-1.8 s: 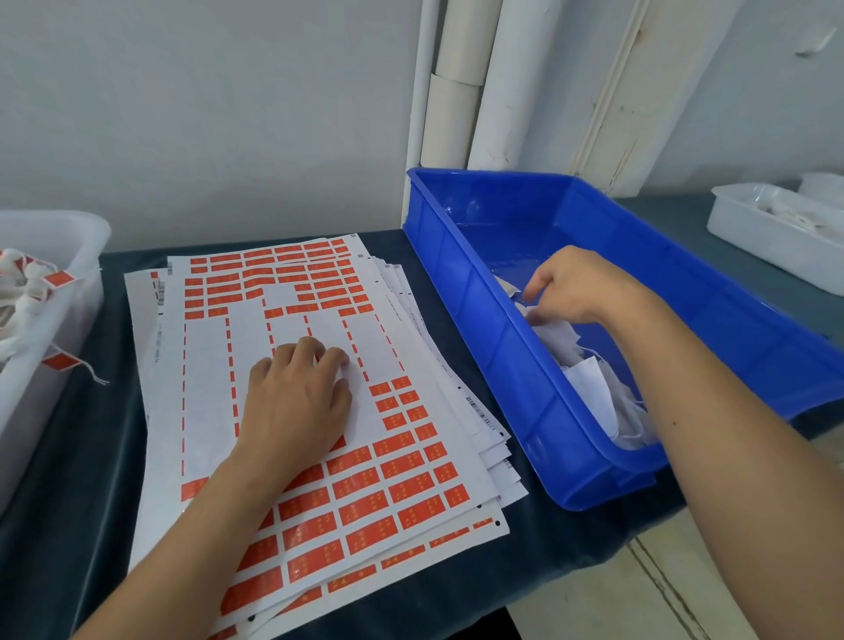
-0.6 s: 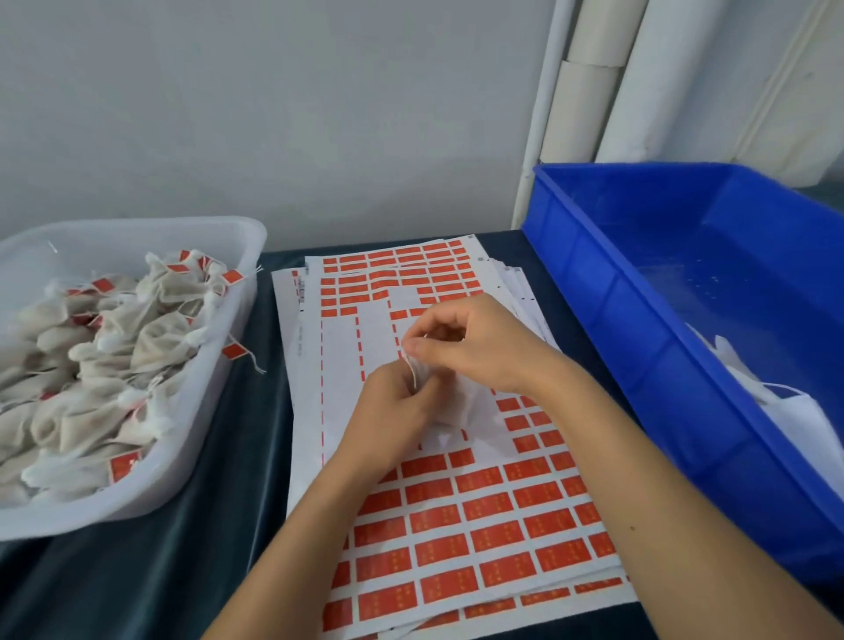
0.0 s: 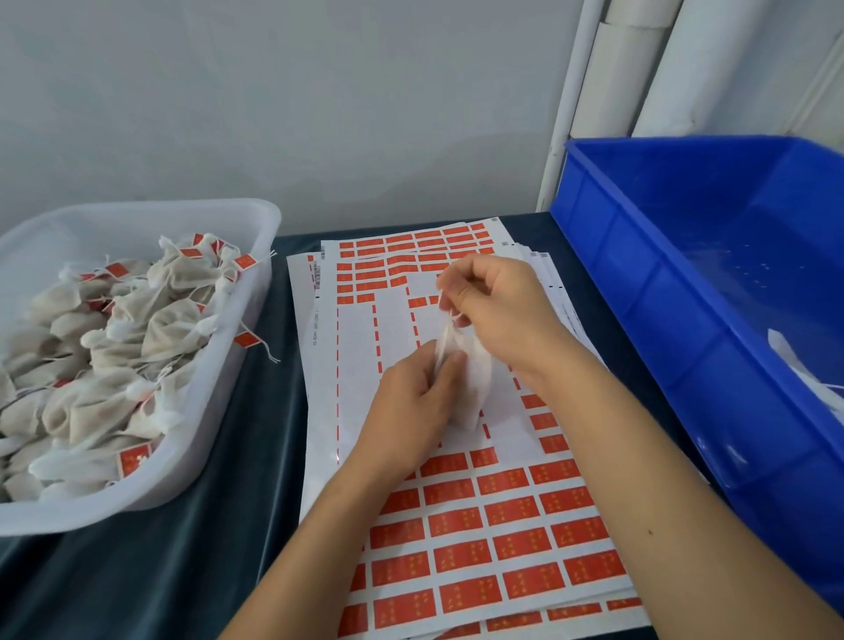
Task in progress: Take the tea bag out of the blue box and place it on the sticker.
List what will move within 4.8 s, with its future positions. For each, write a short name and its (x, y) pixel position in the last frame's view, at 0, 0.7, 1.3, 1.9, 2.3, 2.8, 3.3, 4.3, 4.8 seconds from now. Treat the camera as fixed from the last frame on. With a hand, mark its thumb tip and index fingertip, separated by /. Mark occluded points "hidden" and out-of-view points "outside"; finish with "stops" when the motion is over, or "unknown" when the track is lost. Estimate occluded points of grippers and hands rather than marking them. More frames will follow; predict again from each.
white tea bag with string: (466, 373) (466, 386) (456, 382) (458, 382) (462, 385) (457, 373) (468, 375) (414, 340) (437, 369)
left hand: (460, 350)/(467, 382) (455, 341)/(457, 383) (444, 338)/(458, 379) (463, 350)/(468, 380) (476, 362)/(475, 394) (443, 339)/(465, 351) (445, 341)/(472, 342) (410, 311)/(436, 306) (465, 355)/(461, 385)
right hand: (447, 269)/(437, 281) (508, 273)/(498, 273) (464, 326)/(451, 326) (475, 321)/(464, 341) (480, 314)/(490, 319) (478, 313)/(480, 316) (500, 288)/(493, 304) (451, 330)/(454, 336) (452, 333)/(450, 343)

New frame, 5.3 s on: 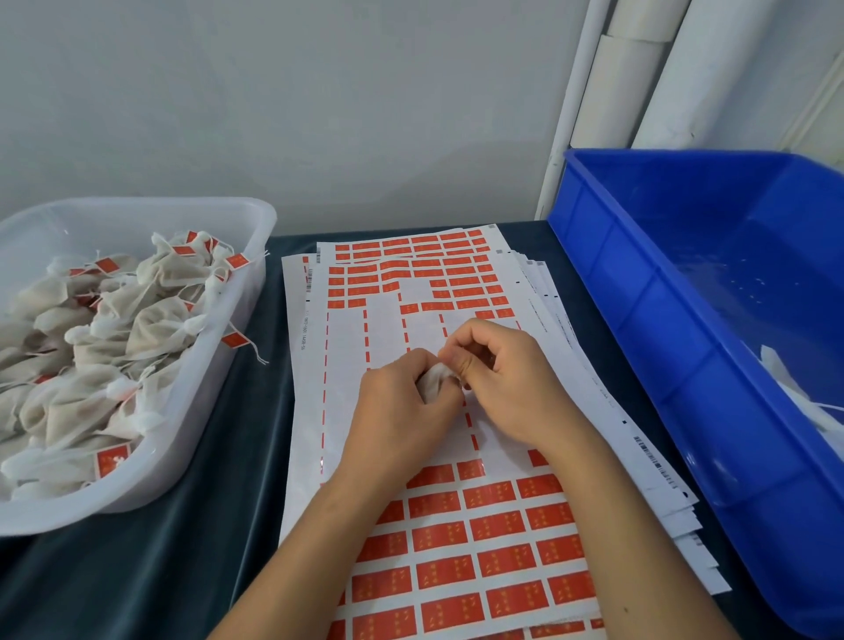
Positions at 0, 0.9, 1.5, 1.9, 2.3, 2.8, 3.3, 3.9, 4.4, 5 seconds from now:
white tea bag with string: (434, 383) (418, 360) (416, 365) (424, 361) (415, 357) (416, 360) (418, 370) (421, 385) (429, 386) (424, 395)
left hand: (451, 369)/(452, 386) (435, 341)/(435, 350) (436, 350)/(442, 369) (438, 341)/(450, 374) (422, 335)/(445, 357) (427, 338)/(445, 361) (422, 339)/(443, 341) (436, 358)/(446, 367) (444, 358)/(455, 361) (440, 353)/(458, 376)
right hand: (443, 345)/(440, 354) (445, 350)/(437, 353) (440, 349)/(440, 343) (447, 339)/(448, 332) (436, 350)/(436, 332) (439, 347)/(444, 341) (462, 324)/(460, 326) (473, 322)/(478, 321) (478, 323)/(487, 324) (462, 328)/(467, 326)

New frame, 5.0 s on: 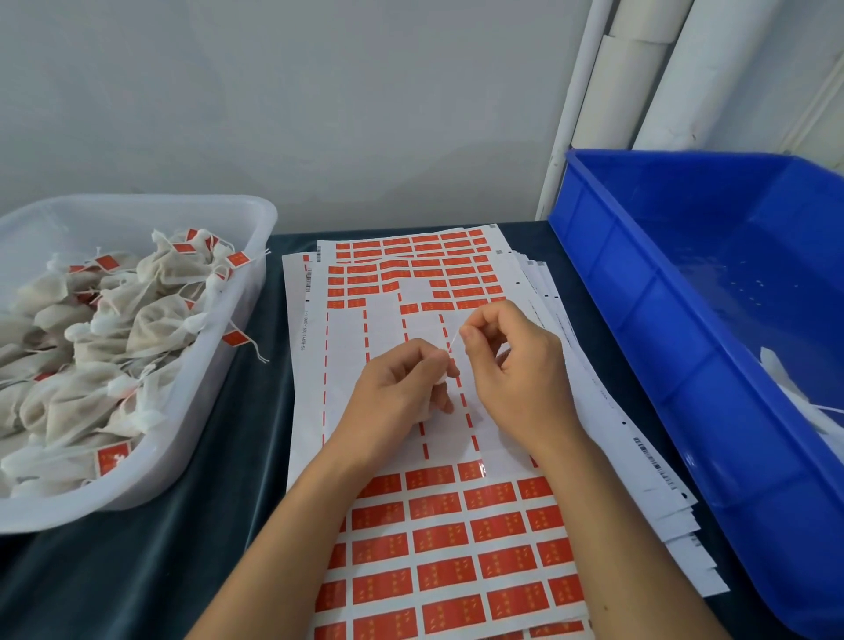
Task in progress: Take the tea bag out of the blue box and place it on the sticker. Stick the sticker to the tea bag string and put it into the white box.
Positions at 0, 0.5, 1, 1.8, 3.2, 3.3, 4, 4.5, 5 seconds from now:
white tea bag with string: (425, 395) (447, 410) (453, 420) (451, 424) (451, 425) (451, 425) (452, 416) (446, 436) (446, 443)
small red sticker: hidden (530, 413) (530, 413) (532, 416) hidden hidden (548, 356) (554, 355) (540, 352)
left hand: (440, 353)/(458, 376) (454, 356)/(461, 371) (464, 360)/(468, 371) (464, 362)/(471, 373) (466, 363)/(470, 375) (465, 363)/(469, 375) (458, 352)/(468, 364) (484, 371)/(497, 385) (492, 375)/(506, 391)
right hand: (462, 328)/(468, 326) (522, 328)/(523, 336) (497, 408)/(535, 401) (505, 399)/(530, 403) (532, 393)/(541, 404) (547, 388)/(552, 400) (564, 366)/(546, 372) (581, 362)/(546, 357) (507, 394)/(530, 344)

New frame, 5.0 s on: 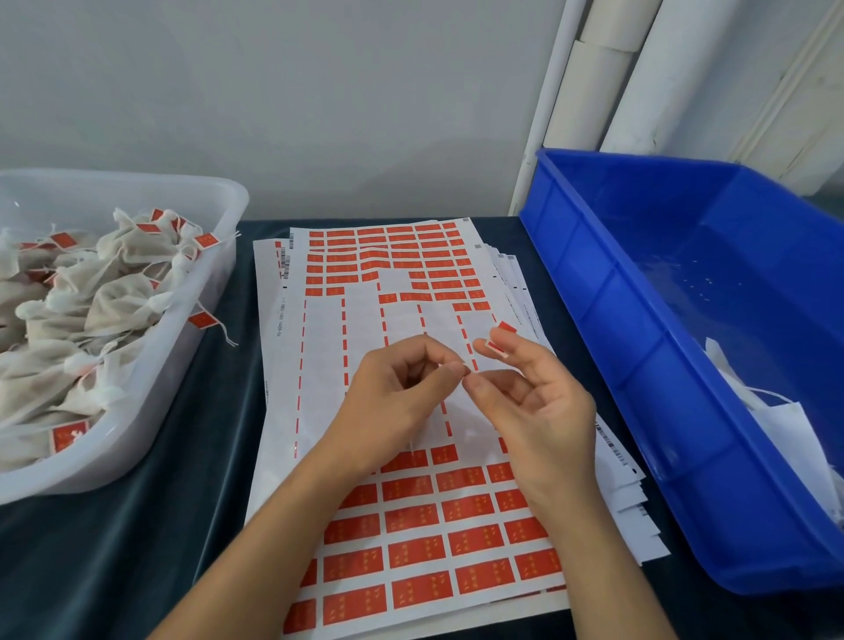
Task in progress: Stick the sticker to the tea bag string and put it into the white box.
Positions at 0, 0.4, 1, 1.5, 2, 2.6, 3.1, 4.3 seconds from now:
small red sticker: (504, 334) (525, 333) (511, 364) (482, 381) (483, 377) (481, 377) (476, 380) (458, 362)
left hand: (459, 357)/(472, 372) (466, 374)/(474, 386) (461, 370)/(468, 386) (462, 368)/(477, 386) (465, 370)/(483, 388) (463, 367)/(481, 386) (463, 364)/(479, 390) (455, 350)/(462, 372)
right hand: (473, 374)/(496, 328) (502, 361)/(519, 331) (514, 364)/(523, 333) (486, 365)/(482, 359) (488, 362)/(485, 354) (489, 360)/(485, 357) (481, 366)/(478, 355) (478, 371)/(463, 368)

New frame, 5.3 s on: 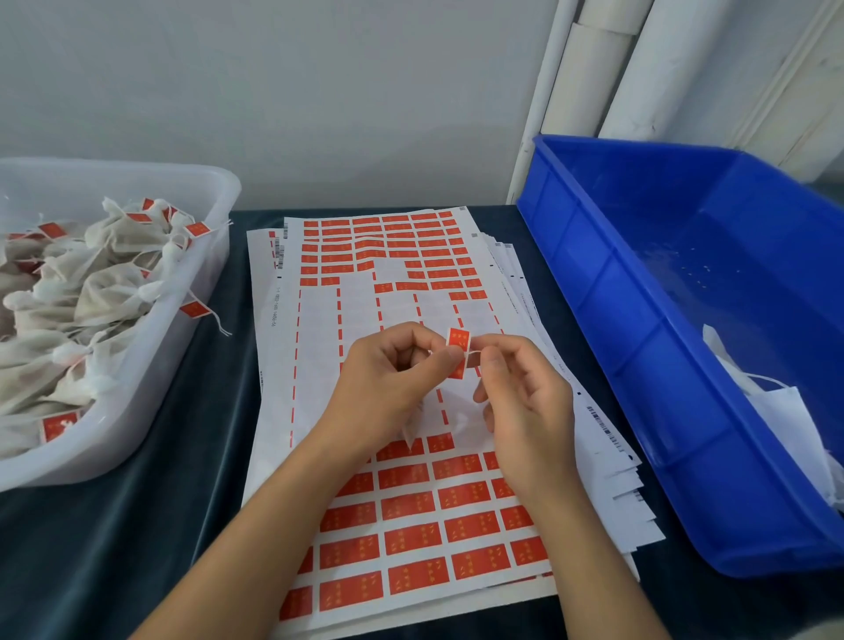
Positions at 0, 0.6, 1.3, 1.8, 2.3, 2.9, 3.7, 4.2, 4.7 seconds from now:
white tea bag with string: (411, 422) (407, 415) hidden hidden hidden hidden hidden (398, 410) hidden
small red sticker: (456, 352) (474, 357) (462, 355) (466, 365) (462, 374) (460, 375) (459, 376) (456, 366) (462, 384)
left hand: (456, 342)/(461, 357) (447, 360)/(451, 347) (461, 360)/(462, 338) (460, 359)/(457, 358) (456, 361)/(461, 368) (454, 361)/(459, 367) (453, 363)/(457, 370) (438, 354)/(447, 370) (449, 362)/(457, 380)
right hand: (489, 348)/(472, 340) (482, 350)/(478, 350) (486, 348)/(467, 355) (488, 344)/(476, 344) (491, 350)/(471, 348) (487, 348)/(470, 349) (486, 350)/(467, 348) (463, 364)/(466, 339) (463, 361)/(455, 366)

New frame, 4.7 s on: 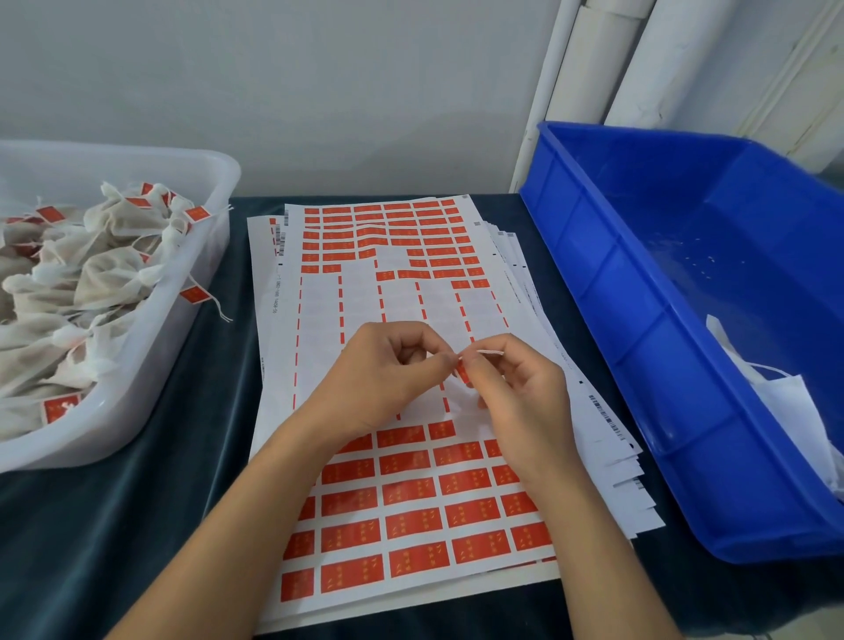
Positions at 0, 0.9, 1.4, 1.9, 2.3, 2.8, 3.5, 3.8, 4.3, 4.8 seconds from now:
white tea bag with string: hidden hidden hidden hidden hidden hidden (395, 413) (393, 410) (395, 416) (379, 402)
small red sticker: (464, 371) (461, 368) (458, 368) (464, 356) (463, 363) (458, 356) (448, 354) (448, 353) (453, 355) (446, 356)
left hand: (452, 349)/(460, 367) (448, 350)/(456, 366) (448, 351)/(458, 366) (451, 346)/(457, 359) (452, 348)/(458, 362) (443, 344)/(451, 353) (437, 336)/(448, 352) (435, 336)/(446, 350) (421, 346)/(425, 339) (390, 365)/(387, 369)
right hand: (465, 347)/(458, 353) (465, 349)/(459, 353) (462, 351)/(457, 357) (473, 339)/(464, 346) (473, 340)/(461, 352) (447, 358)/(443, 365) (460, 357)/(444, 371) (472, 360)/(449, 369) (467, 353)/(454, 367) (463, 354)/(453, 369)

